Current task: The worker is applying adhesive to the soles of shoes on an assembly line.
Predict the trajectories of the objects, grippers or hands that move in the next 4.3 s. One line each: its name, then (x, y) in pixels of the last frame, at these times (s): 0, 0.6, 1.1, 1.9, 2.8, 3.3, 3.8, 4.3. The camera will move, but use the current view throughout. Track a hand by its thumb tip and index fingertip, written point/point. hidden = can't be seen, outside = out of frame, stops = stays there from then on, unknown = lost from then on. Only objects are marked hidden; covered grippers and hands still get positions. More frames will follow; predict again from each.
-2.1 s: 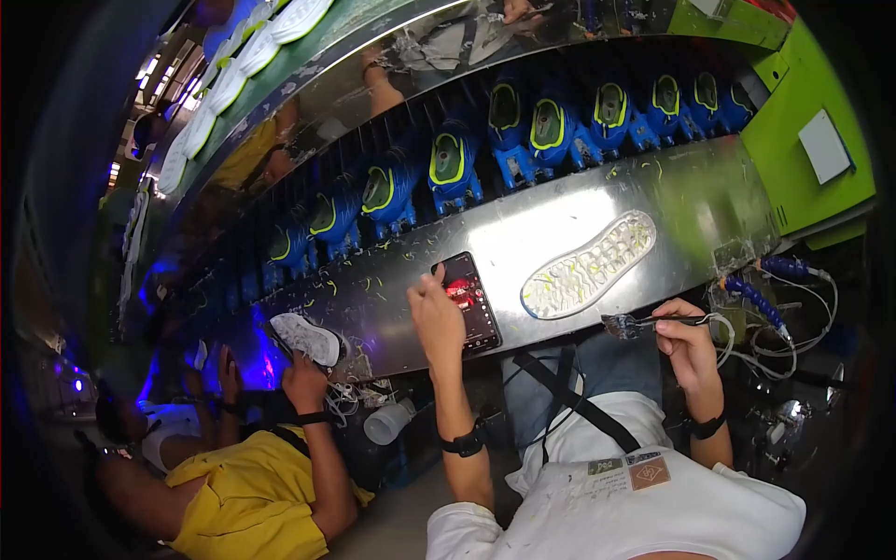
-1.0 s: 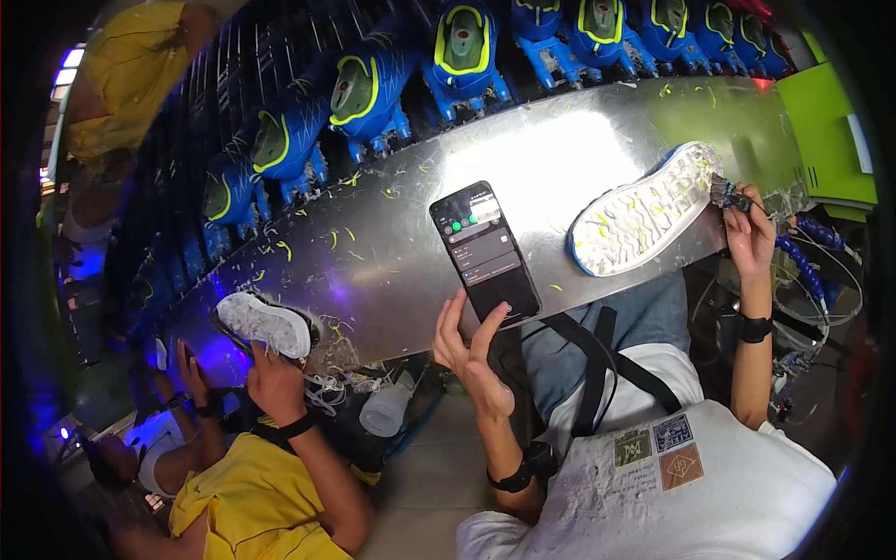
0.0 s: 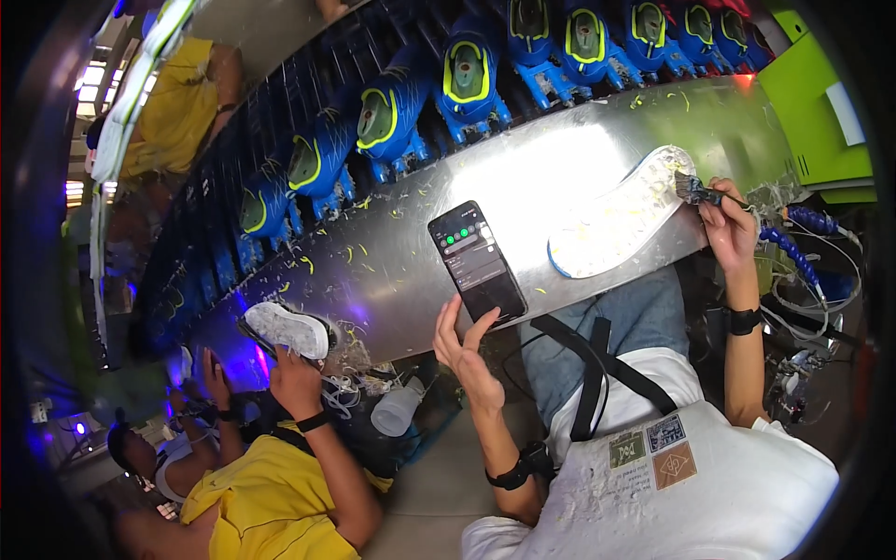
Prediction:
black glue brush with hose: (707, 195) (691, 198) (692, 274) (626, 362) (656, 480) (643, 346) (648, 462) (714, 436)
white sole with lime toe: outside outside outside (558, 387) (596, 320) (577, 380) (582, 338) (635, 322)
right hand: (725, 202)/(718, 185) (702, 204)/(699, 190) (702, 284)/(700, 261) (621, 387)/(623, 365) (655, 499)/(640, 501) (623, 378)/(632, 354) (643, 474)/(640, 464) (701, 443)/(701, 435)

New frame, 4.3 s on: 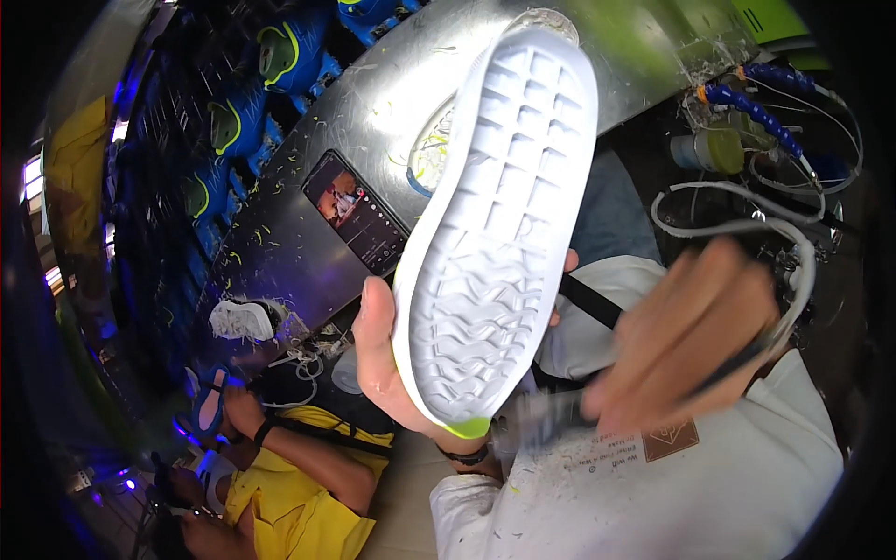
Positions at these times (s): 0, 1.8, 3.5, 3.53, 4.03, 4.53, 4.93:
black glue brush with hose: (644, 395) (647, 160) (565, 403) (568, 415) (559, 232) (571, 401) (626, 341)
white sole with lime toe: hidden hidden (530, 228) (504, 236) (494, 296) (470, 250) (535, 211)
right hand: (628, 402)/(612, 396) (669, 177)/(659, 149) (581, 416)/(554, 414) (593, 424)/(569, 426) (533, 266)/(529, 230) (556, 400)/(539, 387) (614, 367)/(608, 340)

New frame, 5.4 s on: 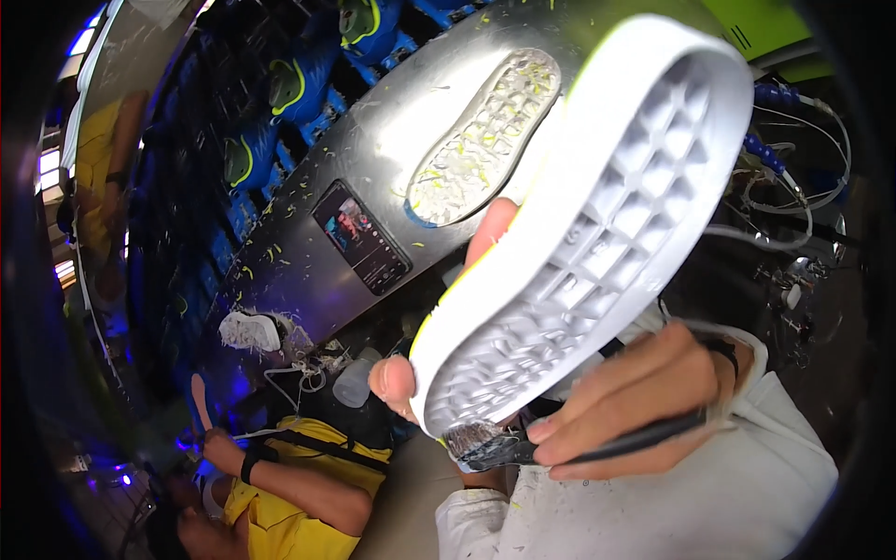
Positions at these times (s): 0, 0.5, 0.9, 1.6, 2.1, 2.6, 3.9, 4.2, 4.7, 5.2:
black glue brush with hose: (581, 444) (598, 143) (646, 410) (595, 198) (666, 199) (576, 231) (582, 266) (452, 274) (542, 385) (616, 448)
white sole with lime toe: (588, 238) (445, 218) (345, 76) hidden hidden hidden hidden hidden hidden hidden
white sole with lime toe: hidden hidden hidden hidden (407, 127) (500, 298) (438, 263) (453, 292) (419, 273) (497, 265)
left hand: (393, 328)/(490, 189) (326, 298)/(386, 183) (180, 223)/(244, 24) unknown
right hand: (588, 437)/(570, 420) (582, 259)/(573, 221) (657, 362)/(675, 327) (616, 215)/(603, 182) (671, 232)/(660, 190) (563, 258)/(549, 216) (581, 287)/(574, 249) (459, 280)/(438, 254) (511, 410)/(498, 399) (590, 456)/(569, 448)

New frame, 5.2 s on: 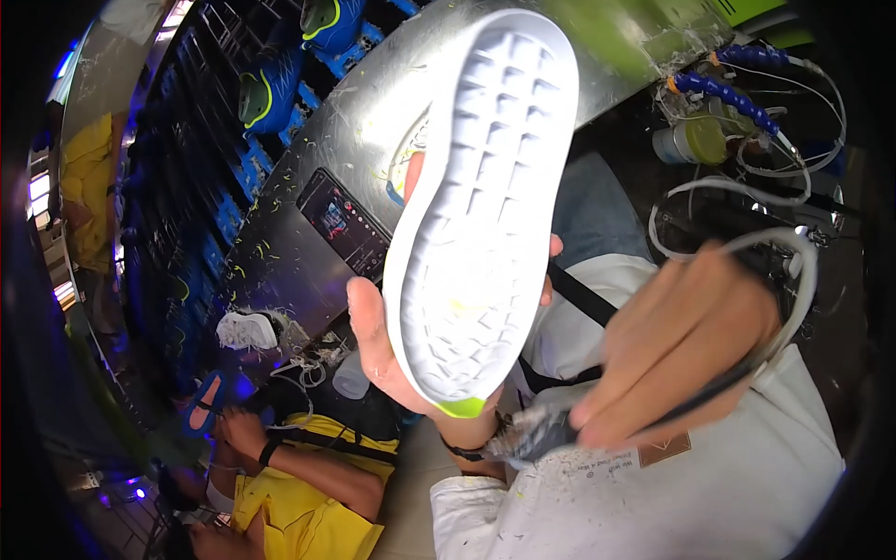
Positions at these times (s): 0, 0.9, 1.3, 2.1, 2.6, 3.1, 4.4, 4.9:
black glue brush with hose: (630, 419) (708, 146) (655, 170) (598, 212) (508, 409) (527, 408) (600, 329) (600, 420)
white sole with lime toe: hidden hidden hidden (482, 277) (421, 279) (488, 248) (457, 222) (563, 216)
right hand: (601, 430)/(577, 421) (746, 210)/(721, 144) (673, 175)/(659, 152) (581, 227)/(572, 179) (507, 399)/(487, 382) (541, 412)/(507, 409) (570, 366)/(549, 341) (603, 407)/(585, 398)

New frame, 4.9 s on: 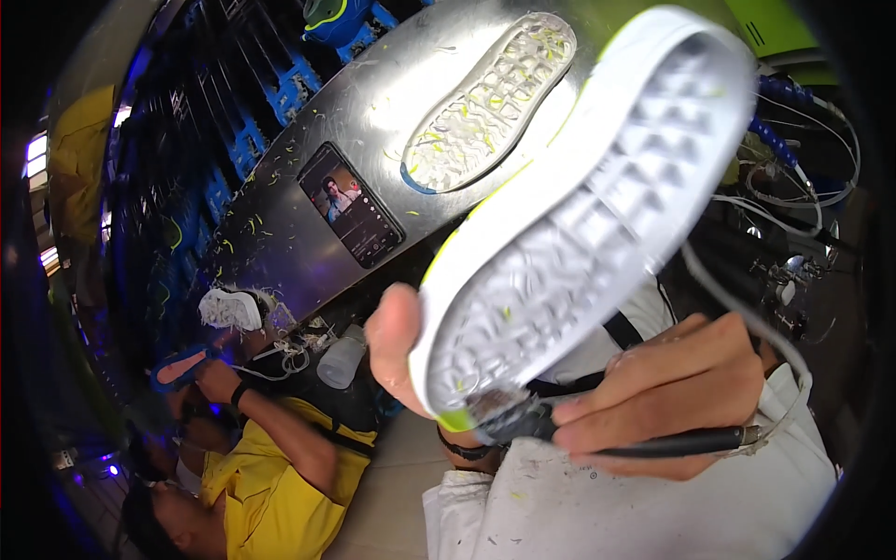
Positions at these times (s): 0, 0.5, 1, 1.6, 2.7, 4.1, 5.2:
black glue brush with hose: (609, 438) (654, 367) (650, 16) (700, 150) (464, 234) (506, 257) (681, 281)
white sole with lime toe: (585, 224) (453, 189) (567, 127) hidden hidden hidden hidden
white sole with lime toe: hidden hidden hidden hidden (462, 300) (426, 274) (499, 213)
left hand: (381, 288)/(496, 201) (327, 268)/(437, 144) (372, 360)/(419, 127) unknown
right hand: (611, 424)/(597, 416) (620, 397)/(604, 337) outside (716, 163)/(705, 138) (478, 294)/(450, 253) (491, 285)/(478, 238) (626, 372)/(622, 361)

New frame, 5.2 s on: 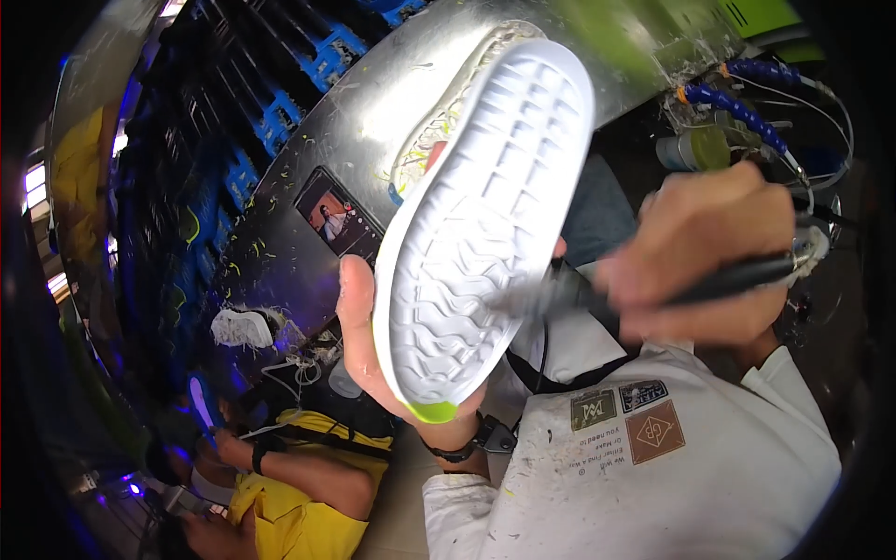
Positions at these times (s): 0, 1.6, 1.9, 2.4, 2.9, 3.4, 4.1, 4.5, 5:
black glue brush with hose: (658, 290) (669, 99) (619, 136) (583, 163) (464, 343) (590, 352) (451, 308) (436, 328) (530, 329)
white sole with lime toe: hidden hidden hidden (383, 253) (409, 292) (520, 213) (427, 307) (433, 328) (437, 248)
right hand: (607, 379)/(600, 369) (692, 118)/(681, 89) (638, 147)/(634, 127) (593, 193)/(586, 154) (453, 366)/(429, 351) (558, 385)/(538, 370) (443, 320)/(415, 286) (449, 363)/(417, 334) (530, 418)/(506, 392)

